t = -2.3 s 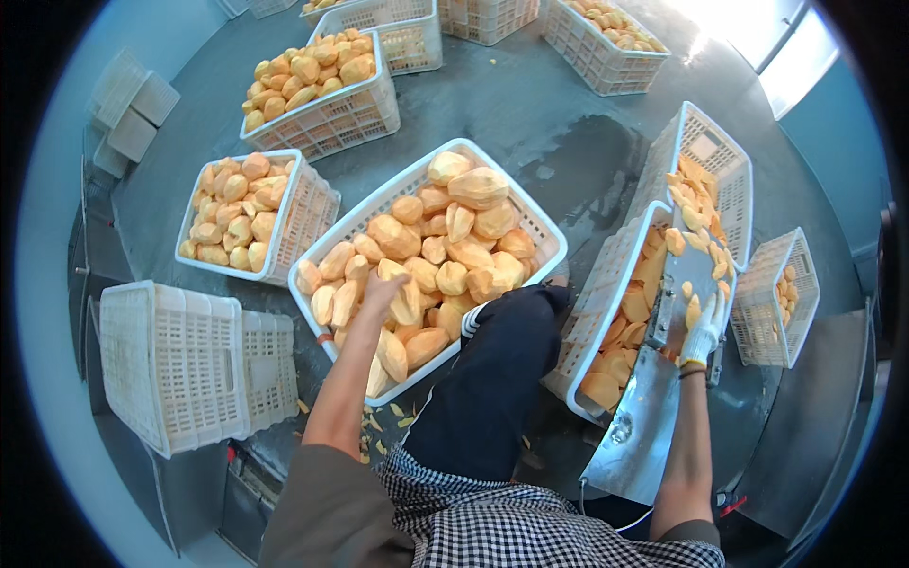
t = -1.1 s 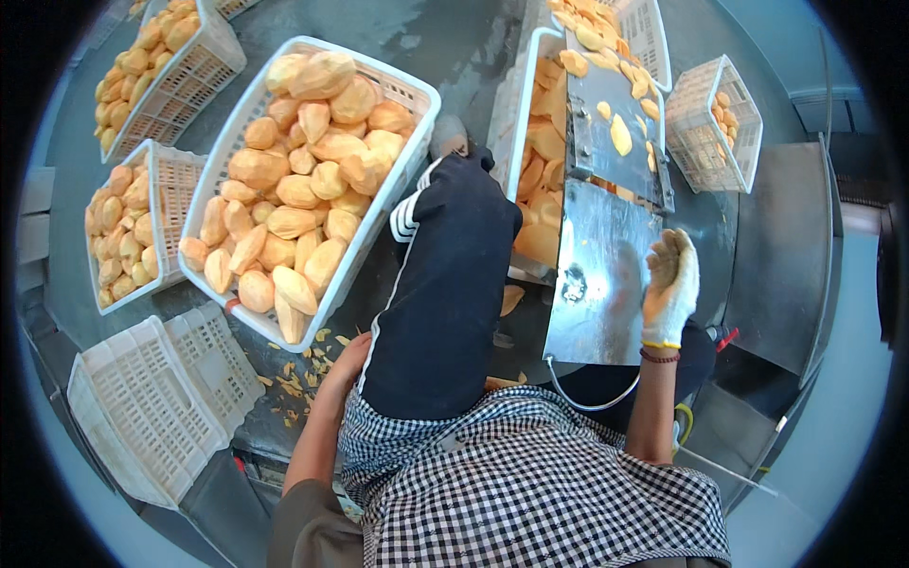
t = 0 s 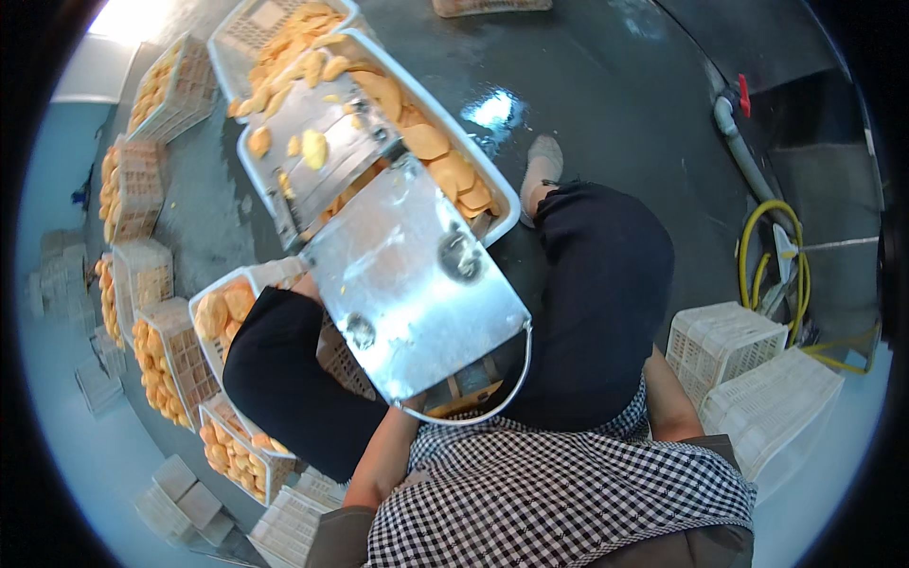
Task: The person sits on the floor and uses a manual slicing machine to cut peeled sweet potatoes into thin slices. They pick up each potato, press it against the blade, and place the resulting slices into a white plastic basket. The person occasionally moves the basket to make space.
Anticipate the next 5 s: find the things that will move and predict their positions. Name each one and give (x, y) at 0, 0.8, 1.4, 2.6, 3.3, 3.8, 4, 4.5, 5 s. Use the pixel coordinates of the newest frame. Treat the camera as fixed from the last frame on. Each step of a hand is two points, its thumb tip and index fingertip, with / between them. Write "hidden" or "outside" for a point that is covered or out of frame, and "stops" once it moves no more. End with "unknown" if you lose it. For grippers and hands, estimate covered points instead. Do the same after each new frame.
large peeled sweet potato: hidden hidden (690, 257) (291, 365) (362, 299) (388, 260) (353, 229) (387, 246) (308, 201)
left hand: (421, 338)/(428, 335) (456, 340)/(464, 340) (448, 427)/(452, 408) (288, 357)/(325, 301) (275, 330)/(322, 267) (220, 253)/(245, 218) (204, 257)/(219, 228) (194, 255)/(208, 232) (204, 244)/(215, 225)
right hand: (614, 303)/(612, 307) (544, 159)/(548, 162) (722, 248)/(695, 229) (310, 397)/(291, 310) (371, 259)/(351, 242) (393, 259)/(373, 216) (359, 235)/(339, 201) (369, 250)/(354, 216) (321, 173)/(309, 154)

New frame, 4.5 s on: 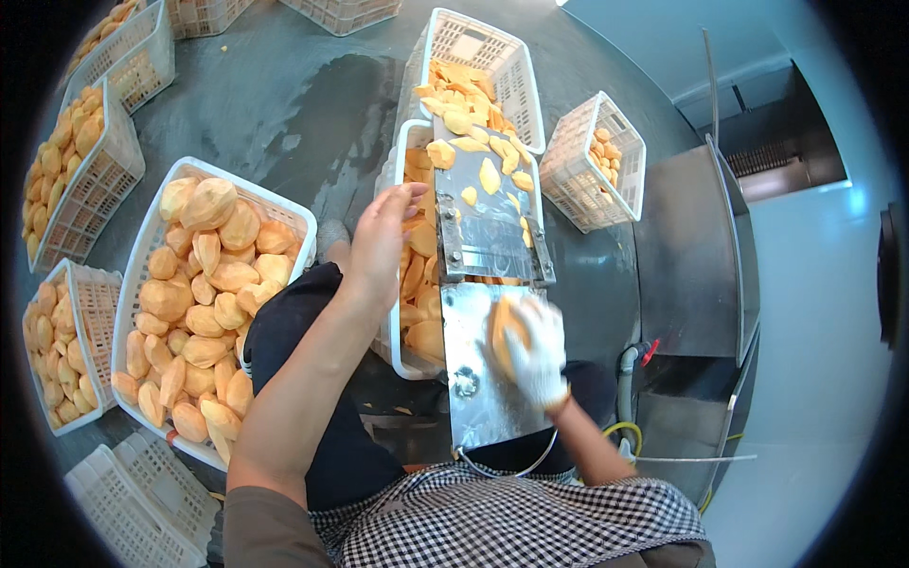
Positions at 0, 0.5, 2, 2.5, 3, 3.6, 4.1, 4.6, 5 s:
large peeled sweet potato: (508, 334) (493, 259) (494, 299) (493, 246) (491, 204) hidden hidden hidden hidden
round sweet potato end piece: (440, 153) (440, 153) (440, 153) (440, 153) (440, 153) (440, 153) (440, 153) (470, 113) hidden
yellow oval sweet potato scrap: (489, 176) (489, 176) (489, 176) (489, 176) (489, 176) (488, 133) hidden hidden hidden
left hand: (404, 185)/(429, 187) (413, 188)/(434, 189) (403, 180)/(420, 180) (407, 191)/(426, 191) (406, 200)/(423, 203) (414, 225)/(427, 230) (406, 232)/(418, 237) (417, 241)/(431, 246) (422, 237)/(436, 243)
right hand: (508, 330)/(518, 303) (494, 245)/(499, 226) (495, 299)/(498, 270) (475, 216)/(492, 204) (475, 208)/(507, 184) (491, 132)/(508, 122) (471, 110)/(470, 114) (465, 129)/(475, 118) (490, 96)/(484, 96)

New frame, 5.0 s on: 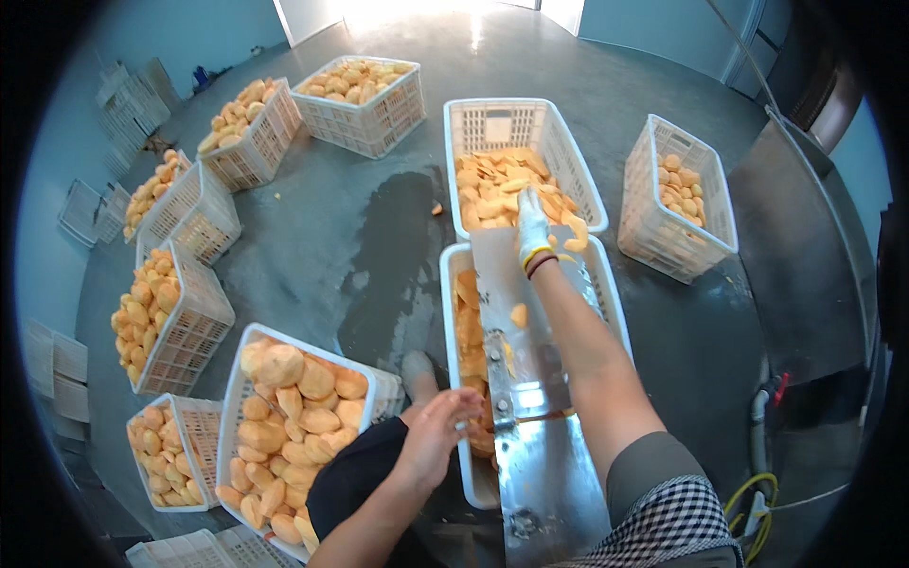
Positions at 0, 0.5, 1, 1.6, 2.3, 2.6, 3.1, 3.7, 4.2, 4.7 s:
metal slicer board: (543, 415) (543, 415) (534, 398) (677, 472) hidden hidden outside (298, 556) (282, 553) (282, 553)
white basket of sweet potato slices: (504, 369) (523, 361) (532, 379) (532, 379) (532, 379) (532, 379) (532, 379) (532, 379) (535, 369) (519, 372)
left hand: (452, 393)/(473, 392) (485, 434)/(497, 447) (414, 421)/(425, 417) (387, 483)/(418, 496) unknown
right hand: (511, 190)/(506, 193) (613, 390)/(593, 396) (601, 401)/(587, 384) (752, 476)/(755, 426) unknown

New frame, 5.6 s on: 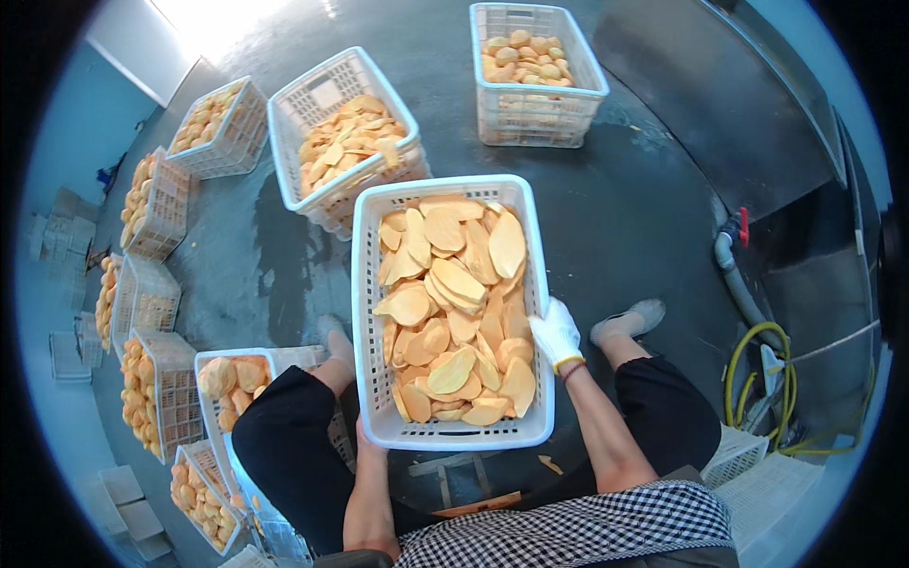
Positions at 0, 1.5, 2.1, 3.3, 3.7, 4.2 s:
white basket of sweet potato slices: (452, 312) (651, 205) stops
empty white plastic basket: hidden hidden (738, 567) (793, 519) hidden (470, 398)
left hand: (369, 400)/(383, 387) (450, 397)/(450, 393) (428, 383)/(430, 381) (657, 465)/(649, 428) (625, 530)/(652, 446) (380, 471)/(414, 434)

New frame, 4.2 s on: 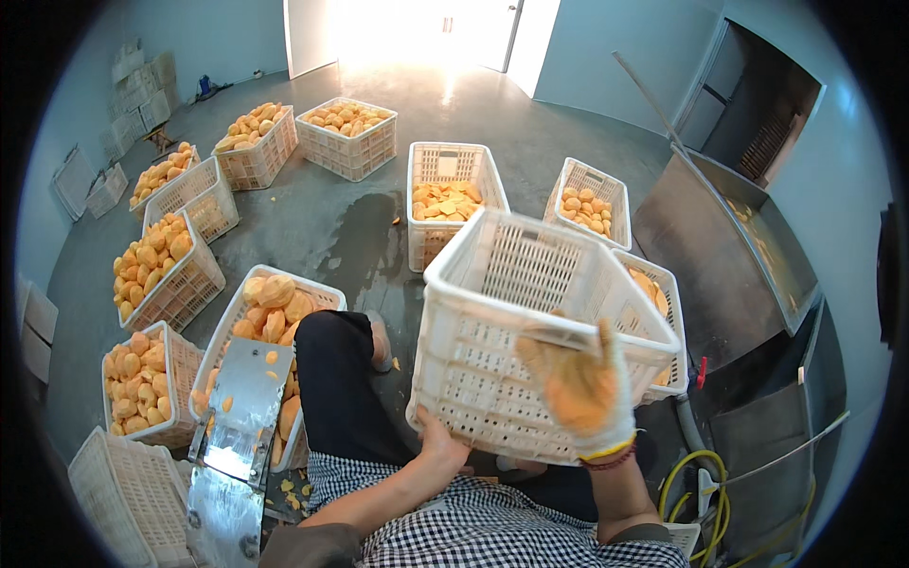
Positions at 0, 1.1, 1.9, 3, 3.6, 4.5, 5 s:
metal slicer board: (232, 469) (232, 469) (232, 469) (266, 474) (246, 486) (314, 146) (499, 227)
empty white plastic basket: (533, 334) (460, 340) (462, 322) stops
left hand: (417, 398)/(451, 385) (389, 420)/(422, 412) (389, 407)/(418, 383) (195, 451)/(205, 467) (171, 462)/(187, 471) outside/(218, 55) (422, 169)/(440, 186)
right hand: (610, 321)/(565, 312) (496, 410)/(470, 411) (524, 213)/(506, 210) (281, 436)/(289, 459) (276, 439)/(269, 446) (542, 130)/(484, 104) (600, 179)/(581, 174)

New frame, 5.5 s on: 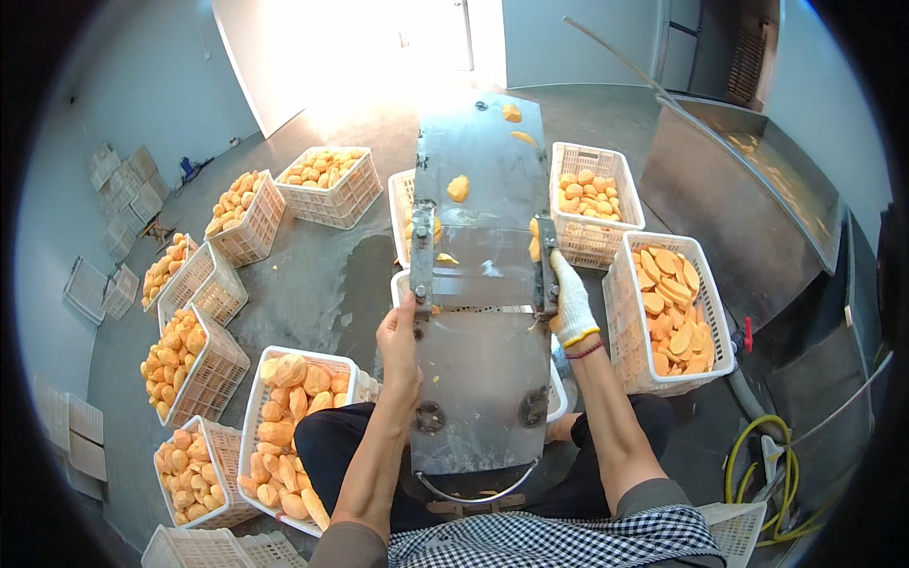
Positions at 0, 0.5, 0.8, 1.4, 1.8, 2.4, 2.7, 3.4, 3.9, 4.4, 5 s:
metal slicer board: (481, 305) (492, 339) (478, 364) stops
empty white plastic basket: (476, 348) (476, 348) (476, 348) (465, 349) (478, 349) (445, 348) (434, 367) stops
left hand: (405, 294)/(428, 303) (426, 341)/(449, 349) (419, 369)/(438, 377) (420, 418)/(426, 423) (428, 418)/(434, 425) (411, 389)/(404, 383) (310, 452)/(311, 444) (302, 451)/(282, 437) (315, 443)/(308, 450) (343, 443)/(311, 440) (300, 452)/(306, 450)
right hand: (555, 254)/(542, 255) (540, 275)/(531, 282) (511, 315)/(503, 323) (534, 355)/(541, 352) (547, 362)/(554, 360) (560, 338)/(561, 336) (561, 380)/(561, 387) (574, 384)/(575, 392) (575, 374)/(575, 385) (575, 376)/(575, 387) (560, 380)/(570, 370)

